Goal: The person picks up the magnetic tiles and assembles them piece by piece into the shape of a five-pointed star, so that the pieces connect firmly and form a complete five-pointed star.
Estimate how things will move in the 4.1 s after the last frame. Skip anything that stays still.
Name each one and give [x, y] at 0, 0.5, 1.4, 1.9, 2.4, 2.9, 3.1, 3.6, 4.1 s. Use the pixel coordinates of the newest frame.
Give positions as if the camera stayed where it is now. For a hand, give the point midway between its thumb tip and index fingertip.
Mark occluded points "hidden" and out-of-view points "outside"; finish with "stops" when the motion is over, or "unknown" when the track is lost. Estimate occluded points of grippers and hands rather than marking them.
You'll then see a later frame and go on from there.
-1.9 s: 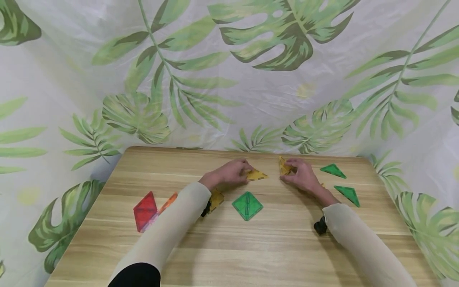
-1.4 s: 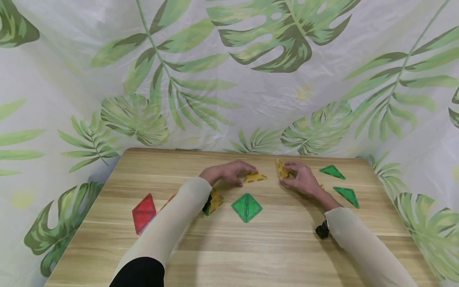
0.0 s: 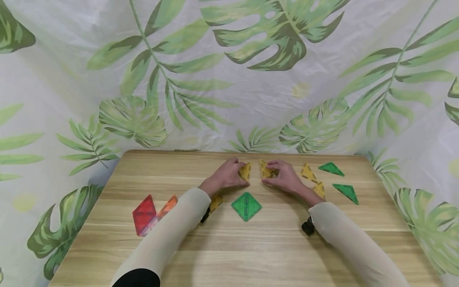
yellow triangle tile: [245, 171] [245, 171] [244, 173] [233, 173] [220, 174] stops
yellow triangle tile: [265, 170] [260, 171] [254, 172] [242, 173] [230, 174] stops
left hand: [239, 174] [239, 175] [237, 173] [225, 174] [212, 174] [218, 171] [228, 170] [260, 174] [286, 180]
right hand: [255, 174] [250, 175] [245, 176] [234, 175] [223, 176] [233, 174] [246, 174] [287, 179] [312, 188]

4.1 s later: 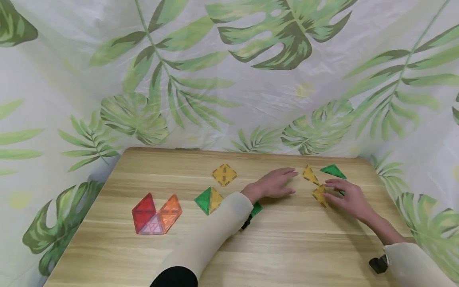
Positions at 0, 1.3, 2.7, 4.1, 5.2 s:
yellow triangle tile: [320, 195] [311, 198] [288, 209] stops
green triangle tile: [340, 191] [345, 199] [322, 206] [298, 211] [298, 211]
left hand: [287, 182] [296, 205] [280, 205] [278, 206] [293, 182]
right hand: [314, 190] [333, 203] [314, 211] [289, 215] [321, 179]

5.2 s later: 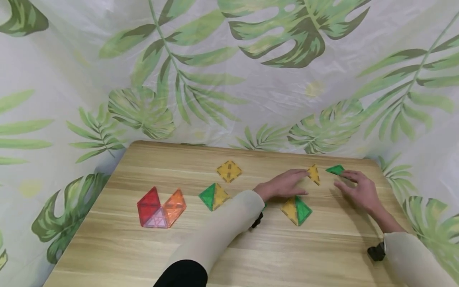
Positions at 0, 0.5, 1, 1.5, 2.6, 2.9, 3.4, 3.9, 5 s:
yellow triangle tile: [313, 174] [315, 174] [313, 173] [314, 174] [313, 178] [312, 178] [303, 173] [285, 167] [261, 177]
green triangle tile: [337, 170] [339, 170] [338, 171] [337, 172] [334, 174] [332, 175] [323, 173] [303, 171] [280, 176]
left hand: [298, 182] [308, 178] [310, 181] [308, 184] [307, 178] [307, 177] [295, 171] [280, 165] [257, 176]
right hand: [327, 179] [329, 170] [326, 171] [327, 173] [326, 176] [324, 176] [315, 174] [295, 173] [272, 177]

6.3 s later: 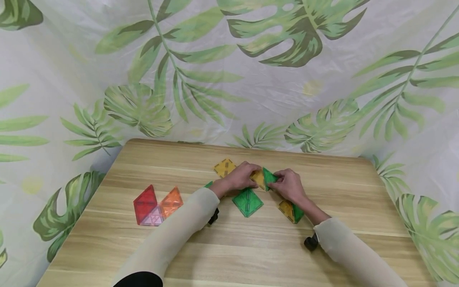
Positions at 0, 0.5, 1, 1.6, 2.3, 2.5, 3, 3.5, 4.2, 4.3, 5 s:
red, pink and orange tile assembly: [158, 209] [158, 209] [158, 209] [158, 209] [159, 212] [163, 221] [189, 241] [227, 244] [238, 242] stops
left hand: [252, 176] [245, 174] [201, 177] [154, 195] [146, 210] [150, 218] [178, 238] [210, 240] [222, 242] [223, 243] [227, 242]
right hand: [262, 179] [259, 176] [222, 194] [180, 210] [169, 214] [174, 224] [200, 243] [234, 246] [248, 232] [248, 232] [248, 226]

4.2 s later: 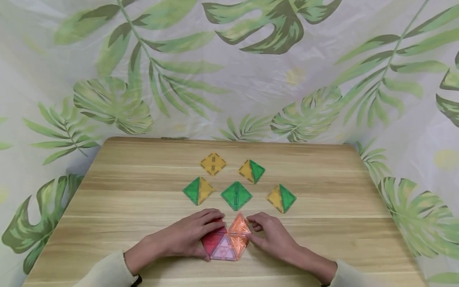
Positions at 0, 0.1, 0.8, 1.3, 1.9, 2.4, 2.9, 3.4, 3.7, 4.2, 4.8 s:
left hand: [210, 240] [212, 240] [216, 239] [216, 237] [216, 237] [215, 235] [213, 230] [214, 228] [214, 228] [217, 232] [218, 194]
right hand: [237, 227] [237, 227] [236, 221] [234, 223] [236, 221] [233, 222] [231, 222] [229, 222] [230, 225] [228, 229] [236, 193]

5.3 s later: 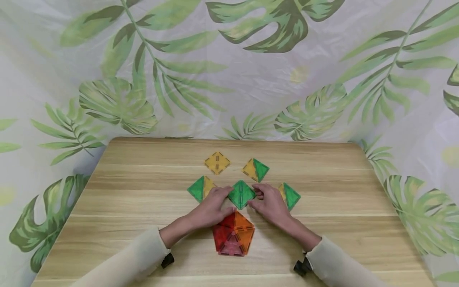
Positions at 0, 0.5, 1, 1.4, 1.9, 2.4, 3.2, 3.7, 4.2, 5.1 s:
red, pink and orange tile assembly: [234, 234] [234, 234] [234, 234] [234, 234] [234, 234] [234, 234] [234, 234] [232, 234] [233, 231] [237, 222]
green two-triangle square: [241, 195] [239, 194] [239, 195] [235, 191] [224, 200] [222, 207] [221, 213] [221, 213] [221, 215] [218, 218]
left hand: [226, 196] [225, 189] [226, 191] [220, 187] [207, 198] [207, 207] [204, 214] [210, 203] [212, 212] [203, 210]
right hand: [241, 193] [240, 193] [238, 193] [236, 187] [225, 194] [220, 200] [219, 206] [225, 223] [229, 225] [229, 208]

